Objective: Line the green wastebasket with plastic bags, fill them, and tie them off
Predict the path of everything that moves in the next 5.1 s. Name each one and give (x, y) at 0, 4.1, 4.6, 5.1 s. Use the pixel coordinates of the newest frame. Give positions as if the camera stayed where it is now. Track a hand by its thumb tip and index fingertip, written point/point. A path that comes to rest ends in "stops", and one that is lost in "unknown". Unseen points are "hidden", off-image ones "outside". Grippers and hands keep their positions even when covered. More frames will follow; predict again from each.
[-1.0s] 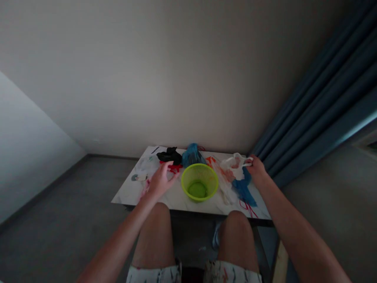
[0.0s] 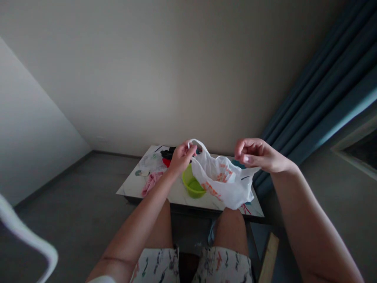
white plastic bag with orange print: (224, 181) (200, 179) (200, 174) (198, 176)
right hand: (241, 160)/(238, 161) (205, 189)/(208, 174) (211, 166)/(210, 168) (213, 170)/(209, 174)

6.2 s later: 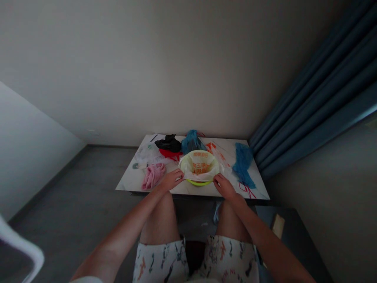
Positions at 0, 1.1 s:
left hand: (184, 179)/(183, 180) (189, 171)/(188, 182)
right hand: (215, 182)/(213, 183) (213, 171)/(213, 181)

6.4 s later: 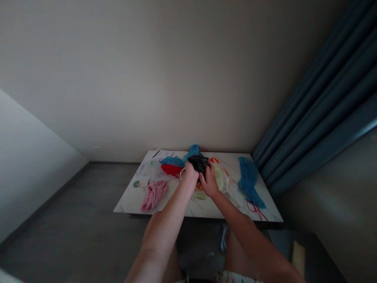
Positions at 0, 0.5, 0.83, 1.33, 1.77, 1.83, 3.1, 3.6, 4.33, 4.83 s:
white plastic bag with orange print: (217, 179) (217, 179) (217, 179) (217, 179) (217, 179) (217, 179) (205, 176) (205, 180) (204, 186) (204, 186)
green wastebasket: (203, 189) (203, 189) (203, 189) (203, 189) (203, 189) (203, 189) (204, 180) (203, 185) (202, 193) (202, 195)
black plastic bag: (199, 164) (204, 179) (203, 183) (203, 191) stops
right hand: (200, 175)/(202, 164) (203, 172)/(204, 174) unknown

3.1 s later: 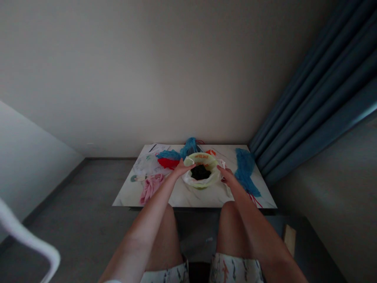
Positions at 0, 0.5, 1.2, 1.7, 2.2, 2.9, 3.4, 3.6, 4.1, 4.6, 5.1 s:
white plastic bag with orange print: (201, 168) (201, 171) (201, 174) (201, 174) (201, 173) (203, 170) (192, 183) (189, 181) (185, 198) (190, 201) (191, 197)
green wastebasket: (201, 172) (200, 177) (199, 184) stops

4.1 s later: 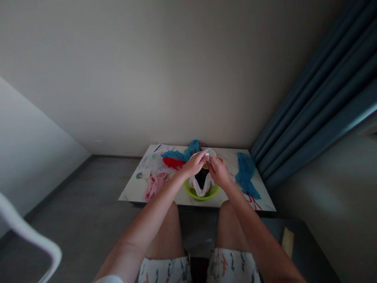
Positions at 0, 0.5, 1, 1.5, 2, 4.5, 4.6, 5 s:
left hand: (208, 156)/(209, 159) (208, 169)/(210, 168) (204, 165)/(202, 167) (204, 167)/(204, 167) unknown
right hand: (209, 164)/(206, 164) (205, 174)/(201, 169) (205, 168)/(205, 164) (209, 170)/(208, 170) (207, 177)/(205, 177) unknown

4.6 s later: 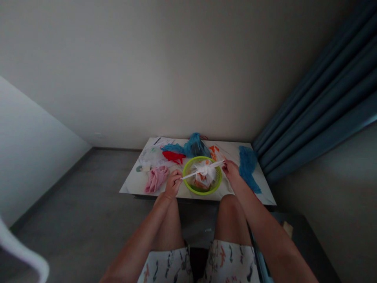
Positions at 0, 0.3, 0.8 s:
white plastic bag with orange print: (203, 175) (206, 176) (205, 161)
left hand: (183, 179)/(182, 183) (203, 186)/(198, 164) (199, 161)/(197, 152)
right hand: (225, 155)/(225, 158) (215, 165)/(216, 168) (234, 169)/(233, 169)

